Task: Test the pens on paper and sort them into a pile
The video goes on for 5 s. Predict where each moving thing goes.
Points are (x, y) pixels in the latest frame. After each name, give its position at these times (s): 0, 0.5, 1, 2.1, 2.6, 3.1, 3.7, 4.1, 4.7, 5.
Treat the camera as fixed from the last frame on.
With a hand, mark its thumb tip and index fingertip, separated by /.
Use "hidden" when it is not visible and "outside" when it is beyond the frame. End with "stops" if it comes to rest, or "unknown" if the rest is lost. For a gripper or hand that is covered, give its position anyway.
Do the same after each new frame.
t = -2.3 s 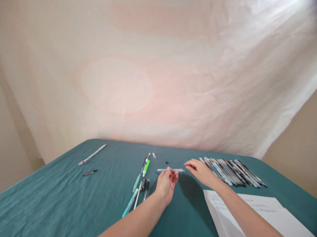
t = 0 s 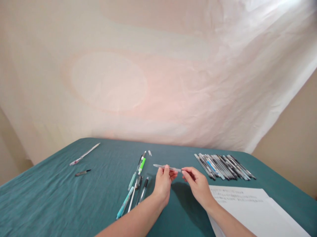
right hand: (185, 172)/(182, 172) (186, 171)/(185, 176) (185, 173)/(183, 171) (185, 173)/(183, 174) (187, 173)/(181, 168) (187, 173)/(183, 174) (186, 173)/(185, 174) (187, 171)/(185, 173) (187, 172)/(185, 174) (188, 170)/(186, 177)

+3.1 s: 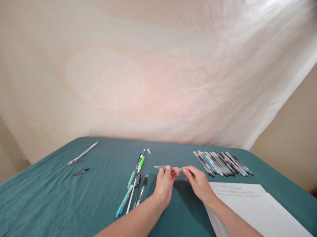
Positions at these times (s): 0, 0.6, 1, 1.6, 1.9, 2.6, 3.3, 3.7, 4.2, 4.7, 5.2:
clear pen barrel: (168, 168) (167, 168) (168, 167) (169, 167) (170, 167) (170, 167) (170, 167) (181, 174) (209, 164) (247, 190) (252, 191)
small black end plug: (182, 170) (182, 169) (183, 168) (184, 169) (184, 170) hidden hidden hidden (220, 177) (267, 193) (271, 190)
left hand: (170, 166)/(171, 168) (169, 166)/(170, 168) (169, 166)/(171, 166) (171, 166)/(172, 166) (171, 166)/(172, 166) (171, 166)/(172, 166) (172, 166)/(173, 167) (183, 169)/(185, 176) (203, 197)/(209, 200) (210, 215)/(216, 205) (211, 214)/(217, 204)
right hand: (186, 170)/(182, 172) (185, 170)/(183, 172) (186, 169)/(184, 170) (185, 169)/(184, 172) (187, 168)/(185, 175) (186, 169)/(185, 176) (186, 169)/(184, 178) (187, 171)/(180, 162) (200, 159)/(195, 152) (229, 186)/(229, 189) (234, 189)/(237, 196)

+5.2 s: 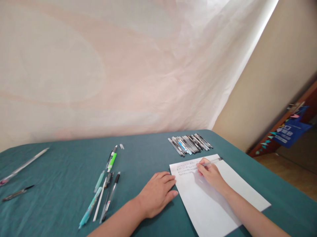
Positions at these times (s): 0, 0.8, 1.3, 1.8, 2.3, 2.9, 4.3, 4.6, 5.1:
clear pen barrel: (210, 163) (208, 165) (209, 165) (208, 165) (209, 164) (204, 166) (121, 143) (126, 146) (159, 158)
small black end plug: (221, 159) (219, 160) (219, 160) (218, 160) (219, 158) (214, 167) (122, 149) (128, 152) (166, 171)
clear pen cap: (122, 147) (122, 147) (122, 147) (122, 147) (122, 147) (122, 147) (120, 148) (126, 149) (154, 161)
left hand: (177, 194)/(182, 183) (178, 191)/(181, 183) (178, 192)/(181, 184) (178, 192)/(181, 184) (178, 193)/(181, 184) (173, 197)/(175, 182) (151, 187)/(155, 179) (154, 182)/(153, 177) (147, 169)/(154, 168)
right hand: (198, 165)/(200, 170) (198, 167)/(200, 171) (199, 167)/(201, 171) (198, 166)/(200, 170) (199, 167)/(201, 171) (189, 167)/(189, 168) (118, 150)/(115, 144) (124, 153)/(120, 147) (156, 165)/(150, 157)

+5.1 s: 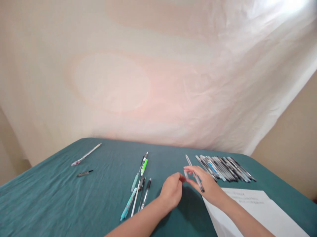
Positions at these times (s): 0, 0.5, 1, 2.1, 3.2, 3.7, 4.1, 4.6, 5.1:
clear pen barrel: (195, 173) (199, 177) (197, 186) (194, 186) (186, 174) (206, 168) (194, 173) stops
small black end plug: (202, 189) (204, 195) (209, 202) (205, 202) hidden hidden hidden hidden hidden
clear pen cap: (186, 174) (185, 175) (175, 171) (178, 172) (169, 169) (172, 171) (174, 169) (176, 171) (178, 172)
left hand: (181, 181)/(188, 182) (184, 173)/(184, 173) (174, 169)/(173, 169) (183, 173)/(177, 170) (174, 168)/(169, 166) (175, 170)/(173, 166) (174, 168)/(177, 170) (178, 169)/(180, 173) (179, 170)/(181, 174)
right hand: (191, 180)/(185, 169) (192, 185)/(187, 171) (193, 189)/(186, 183) (190, 188)/(183, 182) (194, 180)/(191, 178) (213, 173)/(210, 173) (204, 176)/(201, 177) (206, 175)/(202, 176) (206, 174)/(202, 175)

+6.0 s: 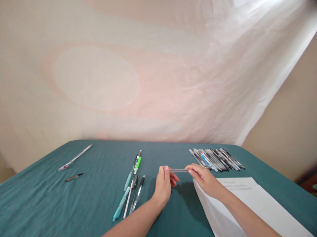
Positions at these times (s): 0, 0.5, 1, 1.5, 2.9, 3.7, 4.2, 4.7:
clear pen barrel: (179, 170) (180, 168) (220, 149) (241, 164) (238, 159) stops
clear pen cap: (168, 170) (166, 167) (209, 141) (229, 152) hidden hidden hidden hidden
green-grip pen barrel: (138, 166) (138, 166) (138, 166) (138, 166) (138, 166) hidden hidden (170, 171)
black and white pen tip section: (139, 155) (139, 155) (139, 155) (139, 155) (139, 155) (142, 151) (155, 155) (172, 160)
left hand: (168, 166)/(172, 171) (167, 165)/(170, 167) (170, 165)/(170, 164) (171, 166)/(172, 166) (137, 157)/(137, 155) (144, 159)/(143, 159) (152, 160)/(152, 159) (171, 169)/(174, 169)
right hand: (190, 171)/(184, 171) (192, 170)/(190, 171) (229, 157)/(228, 157) (245, 162)/(244, 165) (170, 174)/(166, 175) (171, 175)/(167, 176) (172, 176)/(168, 176) (176, 171)/(173, 168)

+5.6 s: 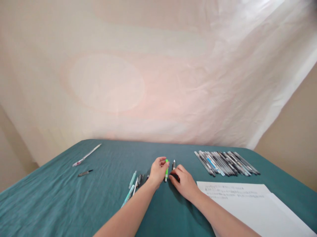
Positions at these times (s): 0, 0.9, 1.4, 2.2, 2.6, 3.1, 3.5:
green-grip pen barrel: (167, 170) (165, 165) (173, 164) (175, 165) (179, 169) (181, 172) (181, 171)
black ink refill: hidden (176, 182) (190, 156) (183, 157) (184, 159) (186, 162) (186, 163)
left hand: (169, 163)/(166, 159) (166, 160)/(164, 156) (175, 165)/(172, 158) (180, 165)/(180, 163) (183, 169)/(182, 167) (184, 172)/(184, 170) (184, 173)/(183, 170)
right hand: (172, 176)/(171, 176) (186, 190)/(182, 188) (188, 159)/(187, 159) (185, 159)/(182, 158) (195, 152)/(192, 150) (195, 152)/(191, 150) (191, 155)/(188, 155)

